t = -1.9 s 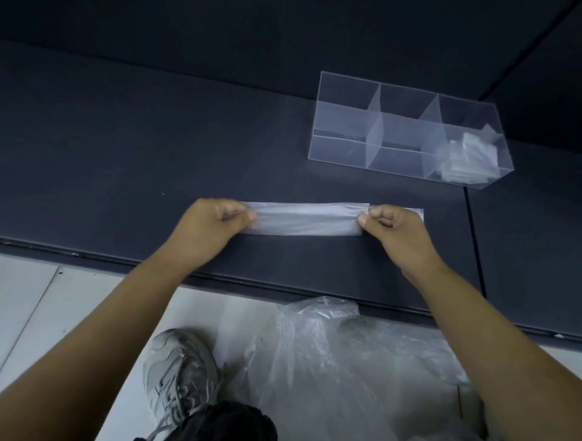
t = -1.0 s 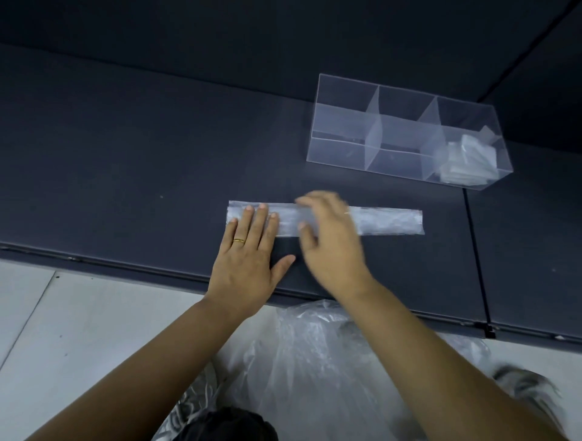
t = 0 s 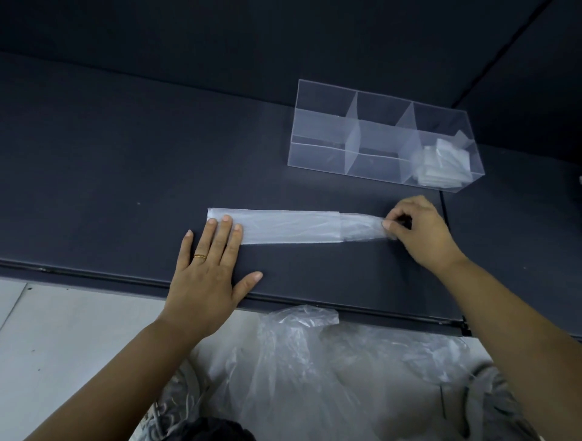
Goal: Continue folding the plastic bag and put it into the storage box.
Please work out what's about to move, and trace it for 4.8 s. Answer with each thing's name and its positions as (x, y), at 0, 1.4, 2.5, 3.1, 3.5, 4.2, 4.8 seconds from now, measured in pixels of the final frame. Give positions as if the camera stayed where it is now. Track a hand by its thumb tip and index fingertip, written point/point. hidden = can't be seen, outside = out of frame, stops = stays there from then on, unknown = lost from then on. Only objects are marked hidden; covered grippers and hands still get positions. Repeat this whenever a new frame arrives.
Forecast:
translucent plastic bag: (305, 226) (301, 257) (295, 232) (306, 252) (309, 255) (307, 246) (301, 235)
left hand: (256, 270)/(234, 230) (294, 226)/(308, 227) (331, 263)/(321, 259) (311, 231)/(303, 241) (282, 232)/(286, 244) (334, 290)/(326, 253) (289, 225)/(288, 243)
right hand: (386, 223)/(386, 224) (324, 288)/(326, 279) (327, 248)/(329, 256) (328, 259)/(340, 272) (334, 271)/(340, 264) (340, 251)/(338, 250) (313, 243)/(320, 236)

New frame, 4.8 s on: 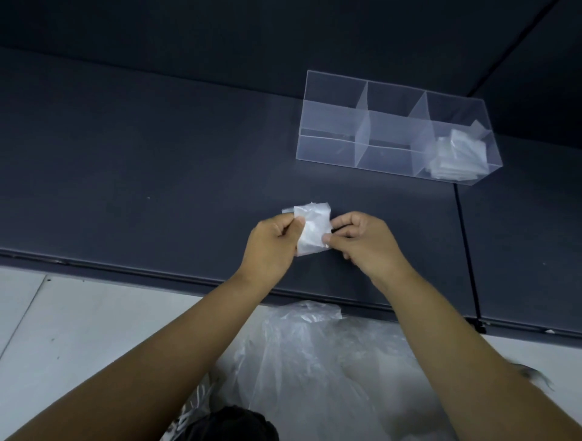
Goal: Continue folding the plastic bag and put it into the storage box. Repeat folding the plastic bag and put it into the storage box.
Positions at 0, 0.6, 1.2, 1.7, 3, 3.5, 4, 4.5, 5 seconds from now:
translucent plastic bag: (309, 228) (305, 228) (301, 227) (341, 229) (448, 162) (457, 157) stops
translucent plastic bag: (296, 371) (296, 371) (296, 371) (296, 371) (296, 371) (296, 371) (307, 384) (414, 296) (501, 400)
left hand: (297, 218)/(296, 237) (304, 239)/(294, 205) (309, 245)/(276, 198) (347, 224)/(343, 193) (367, 185)/(366, 129) (285, 259)/(267, 218) (279, 259)/(268, 219) (356, 177)/(346, 194) outside
right hand: (322, 237)/(329, 230) (318, 229)/(321, 229) (325, 227)/(328, 228) (350, 226)/(357, 209) (438, 156)/(467, 154) (393, 271)/(395, 292) (337, 329)/(347, 361) (525, 206)/(490, 287) (552, 274)/(465, 270)

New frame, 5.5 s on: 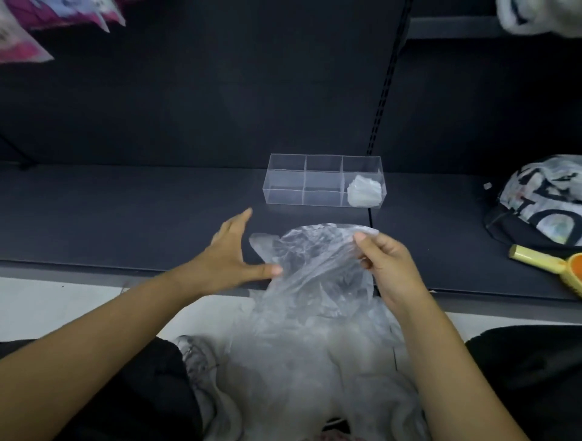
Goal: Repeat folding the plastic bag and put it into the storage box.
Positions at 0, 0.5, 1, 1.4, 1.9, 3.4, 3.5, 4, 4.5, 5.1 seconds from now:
translucent plastic bag: (318, 268) (334, 282) (338, 281) (311, 257) (284, 255) (298, 251) (298, 253) (300, 251) (315, 257) (313, 257)
left hand: (284, 273)/(254, 210) (296, 284)/(279, 268) (357, 222)/(350, 227) (297, 186)/(292, 198) (260, 193)/(261, 203) (249, 203)/(255, 220) (247, 216)/(252, 236) (258, 270)/(259, 277) (262, 276)/(261, 288) (286, 250)/(277, 231)
right hand: (353, 234)/(347, 244) (407, 234)/(412, 268) (420, 260)/(404, 271) (392, 274)/(398, 244) (371, 289)/(357, 265) (380, 225)/(375, 242) (367, 243)/(367, 256) (362, 259)/(358, 266) (403, 283)/(411, 286) (308, 262)/(321, 243)

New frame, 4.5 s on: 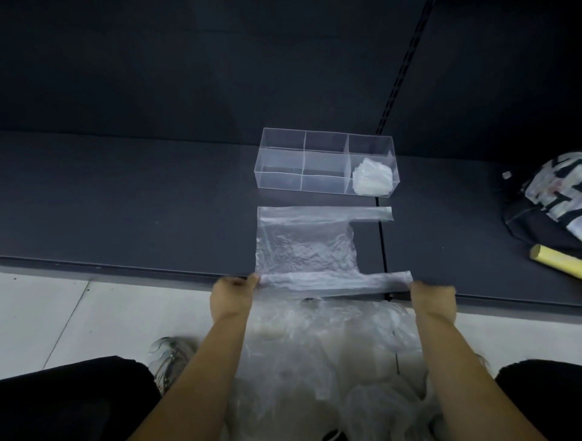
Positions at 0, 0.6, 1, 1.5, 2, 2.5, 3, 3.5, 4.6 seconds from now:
translucent plastic bag: (314, 252) (311, 252) (311, 252) (317, 254) (309, 253) (305, 248) (302, 234) stops
left hand: (253, 277)/(252, 291) (282, 246)/(271, 222) (285, 228)/(273, 205) (284, 235)/(274, 210) (263, 304)/(278, 282) (255, 268)/(256, 269) (251, 212)/(248, 220) (277, 236)/(268, 213) (294, 255)/(286, 222)
right hand: (416, 287)/(424, 290) (308, 261)/(322, 237) (323, 232)/(336, 210) (358, 225)/(377, 206) (300, 323)/(305, 289) (381, 275)/(383, 281) (376, 216)/(380, 230) (376, 217)/(378, 224) (330, 260)/(333, 247)

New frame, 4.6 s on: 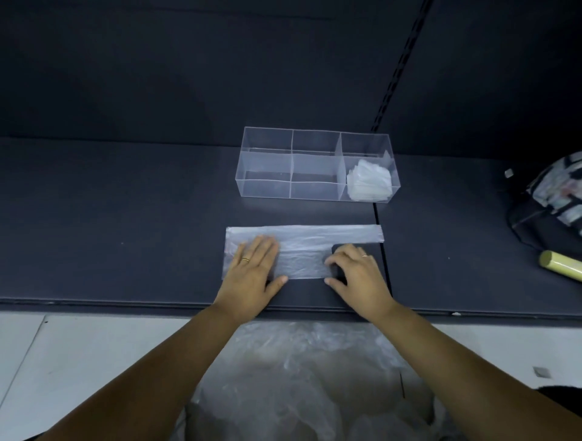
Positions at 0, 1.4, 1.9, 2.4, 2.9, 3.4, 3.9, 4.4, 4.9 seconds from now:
translucent plastic bag: (296, 250) (308, 259) (321, 261) (321, 261) (322, 259) (328, 269) (325, 284) (311, 273) (314, 271)
left hand: (286, 275)/(275, 237) (245, 255)/(246, 267) (308, 278)/(295, 256) (316, 294)/(293, 258) (318, 298)/(294, 257) (300, 298)/(292, 254) (383, 284)/(389, 277) (309, 255)/(321, 252) (276, 234)/(279, 227)
right hand: (327, 278)/(329, 263) (347, 247)/(346, 261) (344, 241)/(345, 253) (316, 271)/(320, 243) (385, 233)/(386, 223) (395, 276)/(398, 267) (402, 268)/(396, 263) (343, 289)/(340, 280) (343, 288)/(345, 281)

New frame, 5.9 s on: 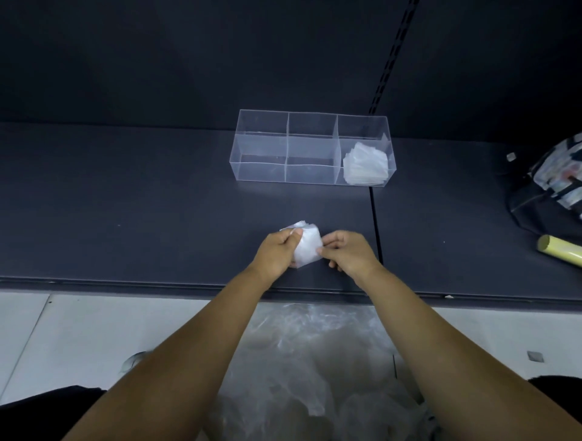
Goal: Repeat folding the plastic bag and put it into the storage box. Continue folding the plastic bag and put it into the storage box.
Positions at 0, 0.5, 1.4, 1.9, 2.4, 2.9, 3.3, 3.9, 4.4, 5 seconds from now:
translucent plastic bag: (304, 245) (302, 242) (302, 240) (312, 166) stops
translucent plastic bag: hidden hidden hidden hidden hidden hidden (286, 355) (297, 318) (321, 335) (347, 329)
left hand: (299, 229)/(306, 235) (294, 237)/(296, 228) (313, 237)/(278, 209) (286, 162)/(284, 151) (293, 183)/(282, 152) (275, 247)/(253, 218) (264, 274)/(246, 241) (276, 262)/(296, 281) (311, 275)/(304, 260) (301, 293)/(298, 276)
right hand: (318, 252)/(320, 247) (317, 245)/(314, 245) (317, 239)/(317, 223) (323, 160)/(329, 163) (327, 157)/(333, 151) (329, 147)/(336, 160) (276, 334)/(291, 336) (329, 288)/(327, 295) (424, 311)/(412, 269) (422, 272)/(415, 284)

